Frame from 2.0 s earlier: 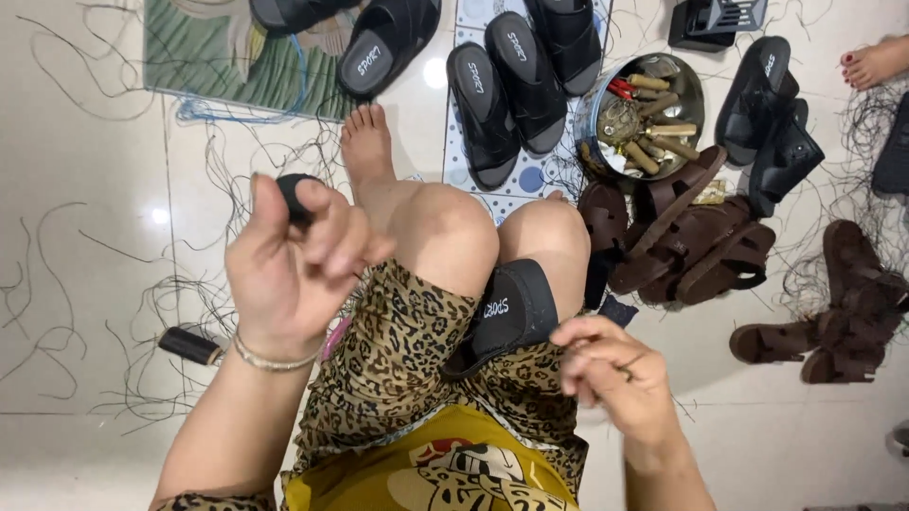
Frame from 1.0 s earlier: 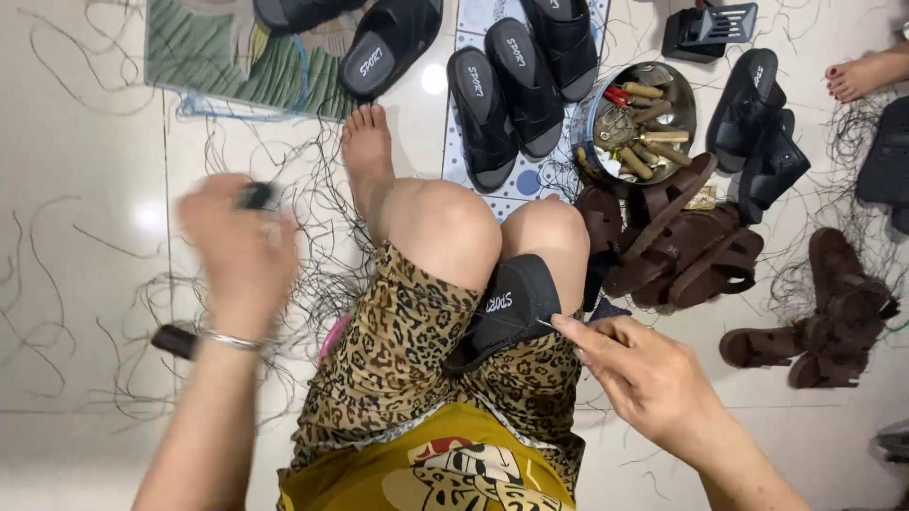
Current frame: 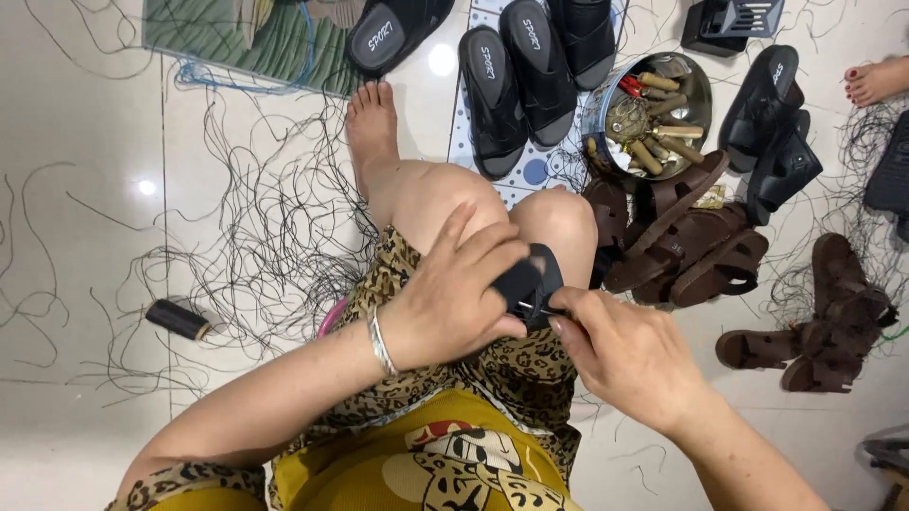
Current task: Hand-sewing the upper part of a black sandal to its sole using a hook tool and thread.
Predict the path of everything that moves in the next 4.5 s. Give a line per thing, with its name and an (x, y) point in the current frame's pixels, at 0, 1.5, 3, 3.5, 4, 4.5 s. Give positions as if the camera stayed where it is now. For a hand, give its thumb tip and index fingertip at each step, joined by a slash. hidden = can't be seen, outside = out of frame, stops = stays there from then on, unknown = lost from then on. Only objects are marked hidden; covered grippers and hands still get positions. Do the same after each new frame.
black slide sandal: (534, 287) (534, 292) (515, 309) (515, 309) (515, 309) (537, 300)
wooden-handled hook tool: (560, 312) (618, 356) (590, 350) (616, 356) (633, 347) (605, 335)
black sewing thread: hidden (554, 329) (473, 264) (575, 312) hidden hidden
left hand: (521, 329)/(526, 275) (516, 319)/(488, 324) (394, 255)/(427, 249) (465, 261)/(461, 251) (168, 167)/(164, 177) (523, 348)/(516, 277)
right hand: (565, 323)/(565, 300) (592, 350)/(586, 355) (566, 349)/(563, 307) (633, 312)/(613, 344) (625, 354)/(611, 305) (609, 360)/(571, 316)

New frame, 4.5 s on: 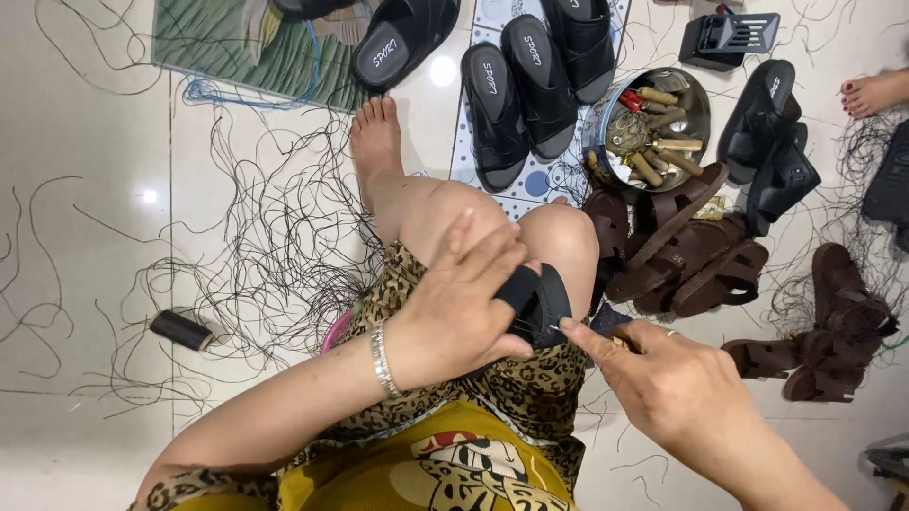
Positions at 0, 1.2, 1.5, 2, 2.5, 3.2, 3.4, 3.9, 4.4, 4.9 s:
black slide sandal: (540, 305) (540, 309) (540, 302) (525, 314) (525, 314) (525, 314) (525, 314) (515, 294) (517, 278) (543, 247)
wooden-handled hook tool: (608, 341) (693, 376) (640, 393) (613, 371) (699, 325) (600, 378) (624, 333) (580, 313) (586, 283) (605, 300)
black sewing thread: hidden hidden hidden (555, 336) (578, 315) (588, 305) (582, 308) (372, 244) (362, 224) (339, 226)
left hand: (526, 353)/(519, 283) (517, 321)/(508, 313) (525, 311)/(509, 329) (498, 311)/(489, 304) (483, 343)/(480, 335) (321, 180)/(358, 240) (415, 222)/(442, 232) (198, 180)/(222, 191) (258, 190)/(231, 165) (531, 257)/(505, 256)
right hand: (612, 365)/(574, 321) (693, 388)/(677, 319) (662, 375)/(661, 401) (591, 369)/(579, 370) (694, 297)/(684, 299) (639, 325)/(605, 359) (636, 294)/(607, 329) (535, 310)/(558, 264) (546, 265)/(568, 231) (548, 259)/(593, 196)

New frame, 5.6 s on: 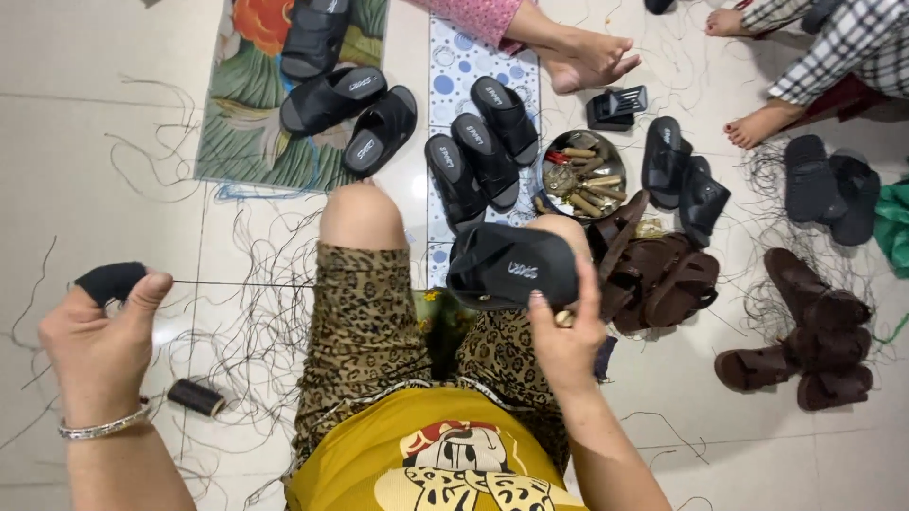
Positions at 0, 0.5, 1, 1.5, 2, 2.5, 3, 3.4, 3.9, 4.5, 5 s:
black slide sandal: (511, 267) (460, 308) (474, 302) (479, 301) (458, 291) (465, 286) (457, 291) (457, 291) (461, 292) (461, 301) (471, 302)
wooden-handled hook tool: (564, 317) (583, 334) (528, 321) (527, 317) (495, 315) (494, 317) (497, 324) (509, 322) (525, 318) (478, 328) (501, 326)
black sewing thread: (291, 285) hidden hidden hidden hidden hidden hidden hidden (460, 323) stops
left hand: (167, 281)/(147, 278) (363, 301)/(325, 262) (472, 343)/(462, 286) (479, 339)/(468, 276) (451, 345)/(435, 348) (460, 327)/(449, 330) (445, 319)/(452, 309) (450, 312)/(444, 313) (455, 335)/(452, 282) (460, 333)/(449, 285) (459, 323)/(453, 317)
right hand: (541, 299)/(585, 258) (584, 319)/(599, 266) (528, 339)/(497, 315) (536, 333)/(503, 304) (509, 326)/(498, 299) (505, 325)/(497, 298) (505, 333)/(498, 304) (707, 334)/(674, 312) (530, 338)/(498, 312) (510, 338)/(496, 312) (619, 326)/(587, 297)

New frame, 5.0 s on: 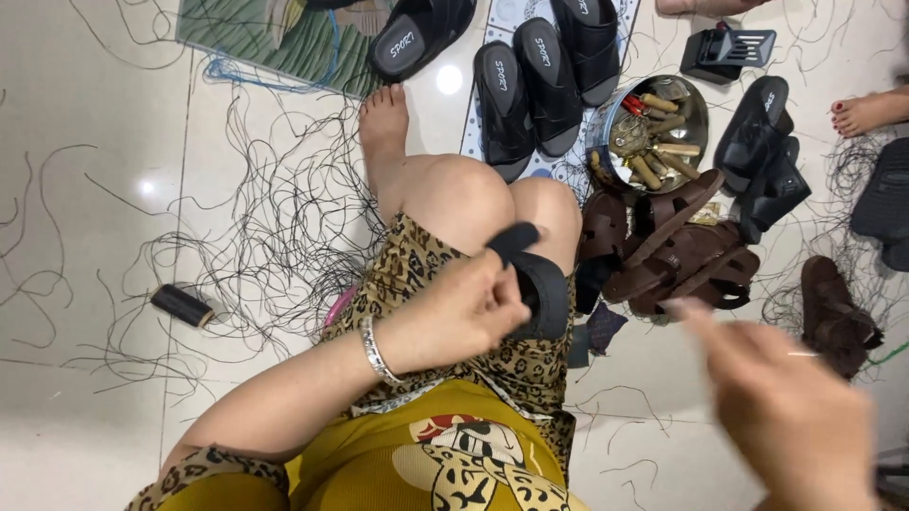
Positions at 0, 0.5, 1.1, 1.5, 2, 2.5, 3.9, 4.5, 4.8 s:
wooden-handled hook tool: (563, 326) (592, 332) (539, 319) (561, 327) (588, 338) (528, 324) (527, 319) (575, 338) (672, 374)
left hand: (517, 318)/(511, 309) (517, 339)/(507, 332) (499, 318)/(507, 239) (510, 315)/(507, 288) (509, 333)/(525, 264) (507, 336)/(522, 258) (499, 352)/(487, 357) (514, 334)/(518, 322) (515, 321)/(498, 317)
right hand: (703, 354)/(674, 311) (599, 356)/(567, 319) (561, 335)/(566, 317) (761, 374)/(728, 321) (591, 360)/(559, 323) (569, 348)/(559, 310) (564, 344)/(560, 313) (628, 372)/(589, 311) (644, 376)/(634, 331)

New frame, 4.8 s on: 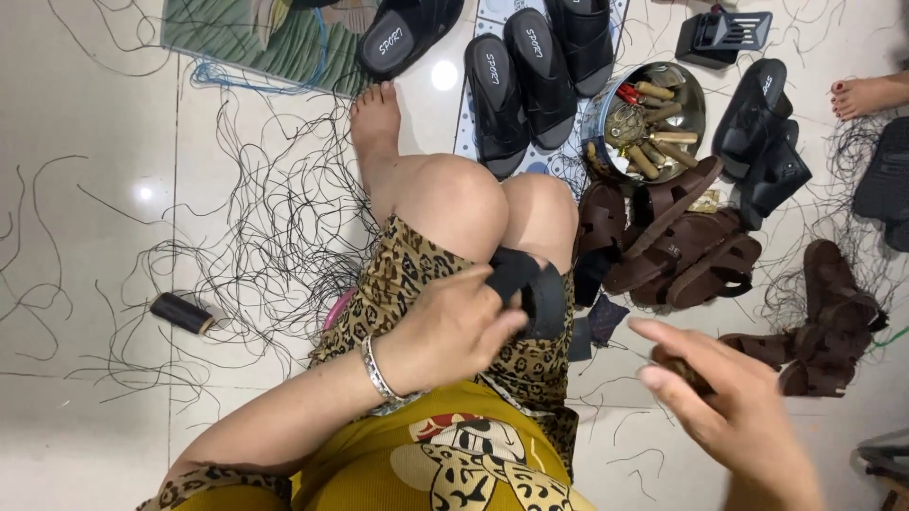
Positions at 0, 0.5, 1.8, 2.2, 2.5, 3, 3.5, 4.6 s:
wooden-handled hook tool: (676, 369) (620, 358) (868, 332) (618, 365) (609, 340) (642, 356) (650, 408) (638, 356)
black sewing thread: hidden (555, 328) (687, 318) (454, 273) (449, 262) (584, 320) (581, 366) (582, 320)
left hand: (515, 318)/(498, 314) (493, 282)/(510, 250) (443, 362)/(406, 375) (301, 178)/(355, 186) (358, 187)/(399, 219) (398, 203)/(377, 195) (511, 384)/(464, 383) (546, 348)/(549, 324)
right hand: (647, 371)/(637, 326) (603, 362)/(592, 350) (834, 299)/(860, 281) (588, 360)/(573, 365) (618, 301)/(607, 334) (648, 314)/(632, 342) (624, 410)/(620, 428) (620, 346)/(608, 361)

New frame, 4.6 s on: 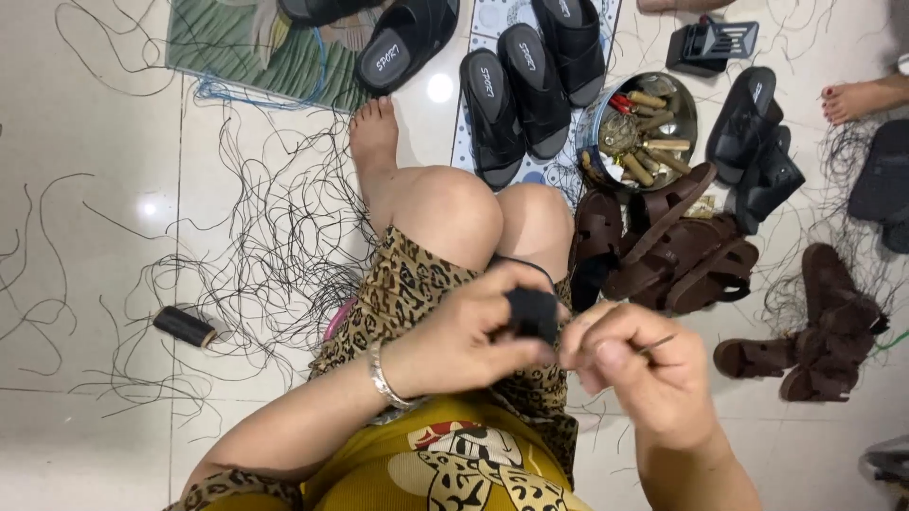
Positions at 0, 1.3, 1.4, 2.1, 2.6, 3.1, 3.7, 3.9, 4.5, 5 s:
black slide sandal: (523, 291) (523, 291) (523, 291) (523, 291) (532, 287) (508, 280) (523, 284) (523, 288) (499, 271) (499, 271)
wooden-handled hook tool: (628, 355) (599, 331) (610, 341) (592, 334) (616, 334) (563, 320) (646, 348) (673, 356) hidden hidden
black sewing thread: (571, 321) (558, 316) (479, 285) hidden hidden hidden hidden hidden hidden (584, 305)
left hand: (536, 349)/(539, 325) (487, 298)/(457, 305) (465, 274)/(451, 259) (316, 220)/(288, 203) (533, 339)/(528, 279) (515, 326)/(485, 331) (518, 323)/(512, 315) (516, 313)/(521, 271) (522, 345)/(534, 303) (455, 316)/(489, 308)
right hand: (609, 346)/(598, 361) (603, 288)/(598, 304) (598, 304)/(594, 319) (595, 354)/(565, 314) (624, 360)/(580, 309) (566, 331)/(565, 298) (667, 368)/(615, 300) (651, 376)/(643, 318) (544, 356)/(537, 340) (659, 306)/(667, 262)

